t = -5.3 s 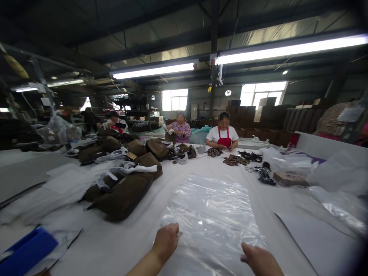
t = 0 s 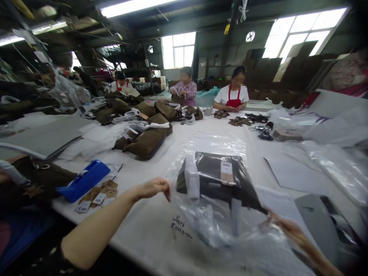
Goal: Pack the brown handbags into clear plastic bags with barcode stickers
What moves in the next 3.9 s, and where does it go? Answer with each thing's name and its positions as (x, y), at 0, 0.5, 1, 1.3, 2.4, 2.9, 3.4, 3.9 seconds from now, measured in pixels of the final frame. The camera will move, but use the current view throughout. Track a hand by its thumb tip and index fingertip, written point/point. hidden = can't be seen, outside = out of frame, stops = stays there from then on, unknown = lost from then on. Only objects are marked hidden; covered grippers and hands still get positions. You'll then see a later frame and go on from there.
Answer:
brown handbag with barcode tag: (217, 182) (216, 213) (213, 208) (212, 208) (212, 189) stops
clear plastic bag: (216, 195) (215, 227) (211, 219) (211, 217) (216, 189) stops
barcode sticker sheet: (279, 211) (279, 211) (279, 211) (279, 211) (292, 229) (300, 224) (300, 220) (292, 218)
left hand: (171, 187)/(168, 194) (170, 203)/(176, 198) (183, 194)/(185, 185) (180, 188)/(180, 179) (259, 196)/(257, 199) (271, 200)/(275, 206) (273, 201)/(278, 206) (265, 196)/(271, 202)

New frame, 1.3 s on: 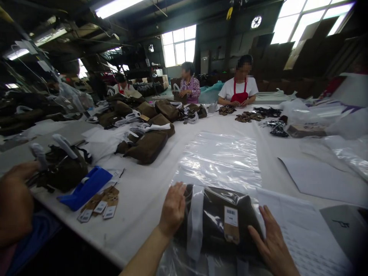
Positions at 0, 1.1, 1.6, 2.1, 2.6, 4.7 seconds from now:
brown handbag with barcode tag: (219, 222) (215, 199) stops
clear plastic bag: (217, 234) (220, 200) stops
barcode sticker sheet: (299, 234) (306, 255) (311, 254) (307, 249) (297, 248) (294, 253)
left hand: (181, 199)/(182, 188) (276, 207)/(273, 209) (291, 213)/(297, 221) (294, 214)/(300, 220) (283, 207)/(291, 215) (304, 223)/(299, 217)
right hand: (249, 228)/(255, 209) outside (307, 230)/(302, 224) (310, 228)/(306, 228) (304, 228)/(302, 226) (302, 227)/(302, 226)

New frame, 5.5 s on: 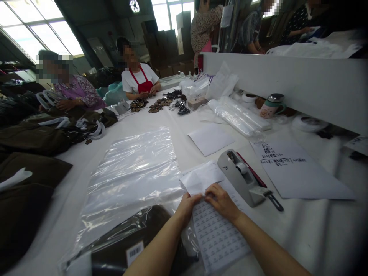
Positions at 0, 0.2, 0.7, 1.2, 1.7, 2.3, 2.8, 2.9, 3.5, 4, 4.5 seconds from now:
brown handbag with barcode tag: (127, 245) (127, 245) (127, 245) (127, 245) outside outside outside outside outside outside outside
clear plastic bag: (127, 247) (127, 247) (127, 247) (127, 247) outside outside outside outside outside outside outside
barcode sticker sheet: (214, 221) (213, 220) (216, 219) (212, 218) (195, 213) stops
left hand: (203, 195)/(204, 191) (203, 196)/(203, 190) (201, 198)/(202, 190) (193, 194)/(189, 182) outside outside outside outside outside outside outside
right hand: (208, 196)/(206, 196) (207, 197)/(203, 193) (207, 195)/(205, 200) (211, 193)/(214, 193) (92, 267)/(107, 256) outside outside/(61, 275) outside/(63, 274) outside/(49, 256) (65, 265)/(68, 249) outside

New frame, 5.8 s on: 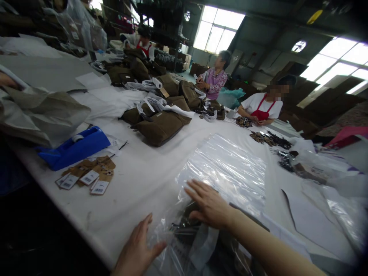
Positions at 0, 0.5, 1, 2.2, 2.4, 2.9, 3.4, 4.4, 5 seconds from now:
brown handbag with barcode tag: (216, 238) (248, 212) outside (271, 206) (244, 202) (232, 221) (229, 237) (233, 230) (232, 235)
clear plastic bag: (204, 242) (246, 210) (272, 269) (291, 212) (251, 219) (226, 252) (225, 271) (230, 255) (228, 273)
right hand: (187, 217)/(181, 190) (192, 211)/(195, 214) outside outside outside outside outside outside outside

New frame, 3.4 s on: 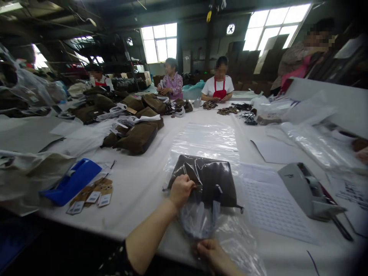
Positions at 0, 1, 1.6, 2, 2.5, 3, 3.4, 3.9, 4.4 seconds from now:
brown handbag with barcode tag: (204, 182) (205, 176) (205, 179) (204, 175) (205, 177) (208, 178) (214, 203) (211, 206) (214, 200)
clear plastic bag: (208, 203) (210, 193) (211, 204) (210, 209) (212, 205) (211, 195) (211, 219) (207, 218) (212, 213)
left hand: (195, 184)/(194, 186) (203, 193)/(200, 189) (201, 194)/(196, 187) (198, 196)/(191, 188) (197, 194)/(199, 185) (195, 241)/(199, 236) (181, 248)/(184, 260) (177, 251)/(181, 264) (199, 230)/(199, 212)
right hand: (195, 243)/(196, 257) (339, 196)/(341, 190) (323, 211)/(338, 221) (194, 195)/(198, 193) (249, 199)/(233, 199) (241, 230)/(231, 227) (217, 233)/(220, 238) (212, 237)/(213, 243) (203, 217)/(198, 213)

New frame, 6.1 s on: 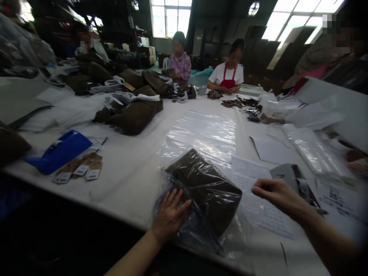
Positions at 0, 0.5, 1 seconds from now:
left hand: (180, 210)/(190, 202) (182, 214)/(190, 204) (156, 194)/(164, 196)
right hand: (251, 193)/(257, 199) (199, 181)/(203, 169) unknown

